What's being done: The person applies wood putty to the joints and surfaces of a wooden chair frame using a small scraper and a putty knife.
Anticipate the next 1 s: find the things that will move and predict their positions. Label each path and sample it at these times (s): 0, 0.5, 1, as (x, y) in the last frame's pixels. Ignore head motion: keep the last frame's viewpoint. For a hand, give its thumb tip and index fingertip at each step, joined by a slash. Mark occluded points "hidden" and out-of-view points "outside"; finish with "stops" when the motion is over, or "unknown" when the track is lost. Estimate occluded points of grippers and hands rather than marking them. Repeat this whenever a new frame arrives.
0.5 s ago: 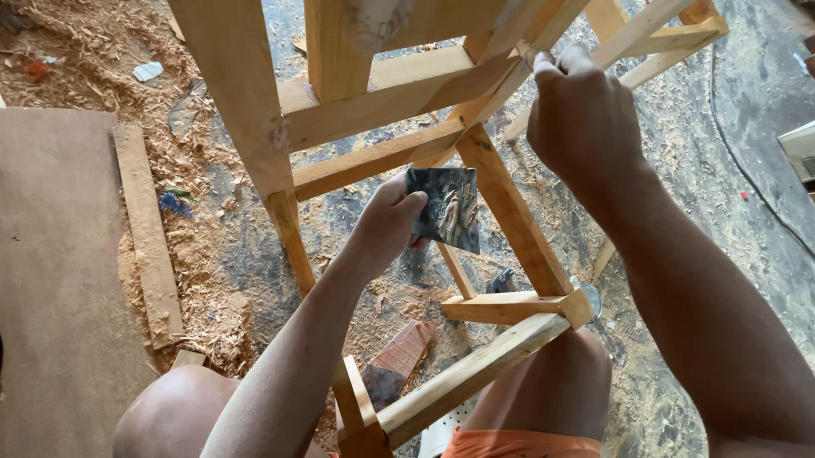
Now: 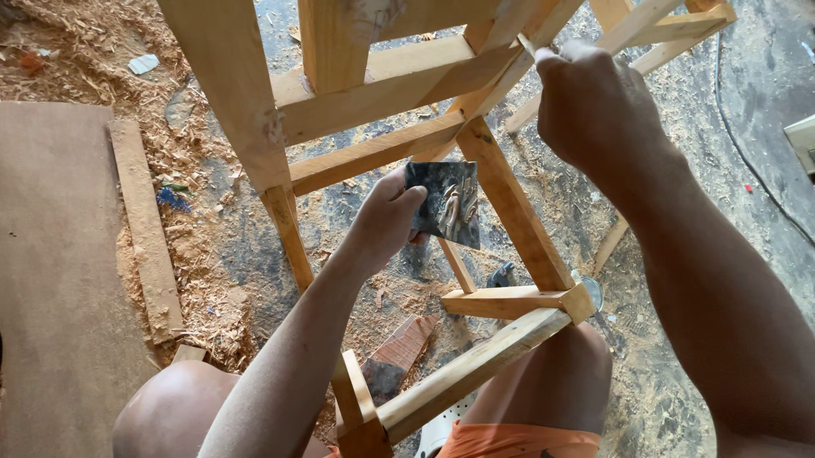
small narrow putty knife: (527, 45) (538, 19) (519, 42)
right hand: (559, 72)/(547, 68) (567, 50)/(558, 53) (547, 64)/(535, 68)

